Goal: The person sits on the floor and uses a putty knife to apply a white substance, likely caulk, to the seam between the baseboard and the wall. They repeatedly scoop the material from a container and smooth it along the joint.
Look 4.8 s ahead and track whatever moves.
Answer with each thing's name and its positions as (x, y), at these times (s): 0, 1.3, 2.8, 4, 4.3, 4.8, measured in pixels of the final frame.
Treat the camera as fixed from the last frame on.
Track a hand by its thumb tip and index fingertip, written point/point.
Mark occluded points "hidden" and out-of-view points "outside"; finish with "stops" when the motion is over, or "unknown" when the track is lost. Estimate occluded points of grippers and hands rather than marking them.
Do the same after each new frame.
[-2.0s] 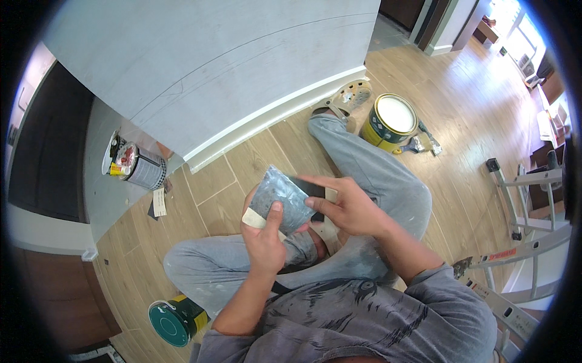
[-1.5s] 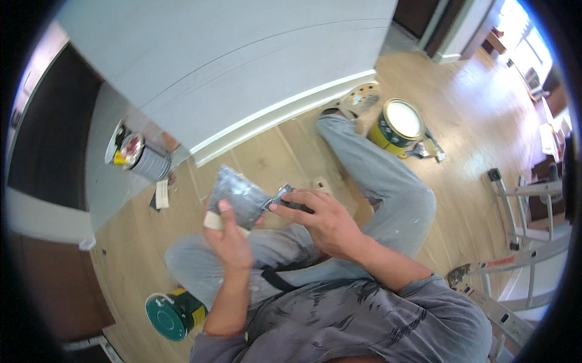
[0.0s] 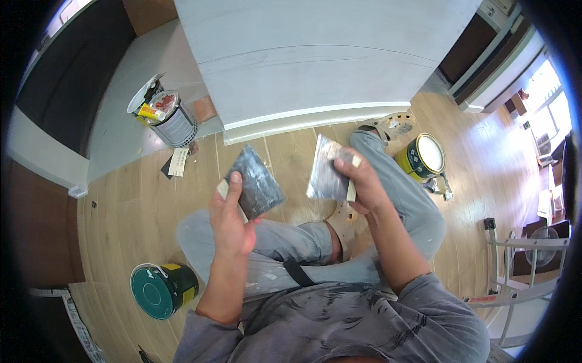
wide blue-grey metal putty knife: (252, 184) (176, 184) (84, 227) (108, 269) (114, 277) (113, 137)
open yellow and green can of white compound: (421, 157) (421, 157) (402, 165) (348, 150) (329, 146) (299, 150)
left hand: (235, 174)/(244, 174) (190, 206)/(184, 195) (97, 238)/(94, 240) (148, 281)/(151, 283) (119, 277)/(120, 276) (115, 176)/(116, 159)
right hand: (333, 165)/(324, 161) (182, 191)/(187, 173) (426, 167)/(416, 162) unknown

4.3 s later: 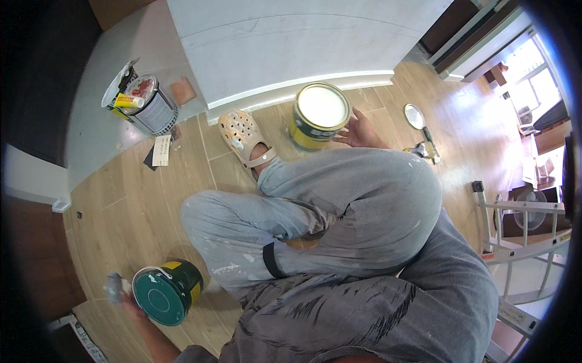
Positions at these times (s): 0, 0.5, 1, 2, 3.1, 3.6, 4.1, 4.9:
wide blue-grey metal putty knife: (114, 289) (92, 127) (166, 77) hidden (194, 180) (150, 41) hidden (70, 215)
open yellow and green can of white compound: (318, 116) (293, 123) stops
left hand: (119, 287)/(120, 286) (100, 174)/(99, 154) (102, 285)/(106, 286) (159, 312)/(150, 315) (205, 327)/(211, 324) unknown
right hand: (354, 108)/(337, 114) (262, 66)/(226, 70) (175, 80)/(186, 84) (64, 148)/(71, 143) (194, 164)/(199, 163) (158, 25)/(177, 26) unknown

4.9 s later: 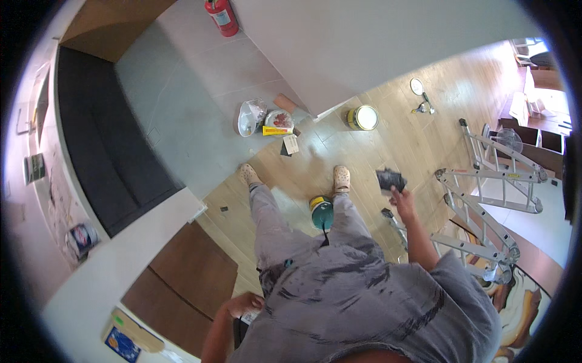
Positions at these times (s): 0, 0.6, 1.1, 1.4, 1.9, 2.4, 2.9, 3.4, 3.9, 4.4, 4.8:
wide blue-grey metal putty knife: (389, 181) (309, 166) (290, 141) (292, 116) (334, 137) (338, 132) (338, 139) (335, 136) (339, 134) (349, 135) (359, 134)
dark metal putty knives: hidden hidden (307, 135) (312, 113) (361, 143) (358, 136) (354, 141) (354, 138) (360, 138) (371, 143) (377, 147)
left hand: (261, 299)/(258, 298) (234, 272)/(230, 270) (277, 174)/(271, 172) (287, 136)/(285, 127) (302, 216)/(305, 203) (301, 212)/(321, 208) (298, 205)/(319, 201) (301, 208)/(321, 203) (298, 208)/(315, 205) (300, 209)/(316, 206) (298, 166)/(296, 152)
right hand: (391, 190)/(389, 193) (314, 172)/(317, 174) (297, 141)/(298, 140) (298, 125)/(299, 123) (343, 146)/(345, 141) (342, 139)/(345, 135) (342, 146)/(346, 136) (340, 144)/(342, 138) (344, 142)/(348, 136) (355, 142)/(358, 142) (357, 140)/(357, 139)

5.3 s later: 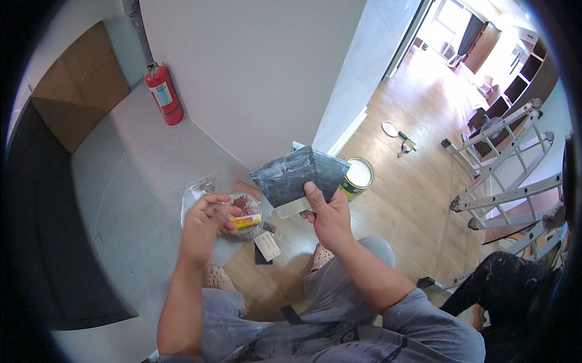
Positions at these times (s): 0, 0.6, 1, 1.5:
wide blue-grey metal putty knife: (286, 181) (174, 202) (188, 198) (205, 199)
dark metal putty knives: (329, 173) (309, 163) (326, 146) (331, 123)
left hand: (232, 207)/(233, 204) (173, 212)/(173, 207) (186, 210)/(188, 204) (200, 209)/(201, 202)
right hand: (301, 185)/(296, 191) (312, 170)/(316, 176) (326, 150)/(328, 158) (332, 131)/(332, 137)

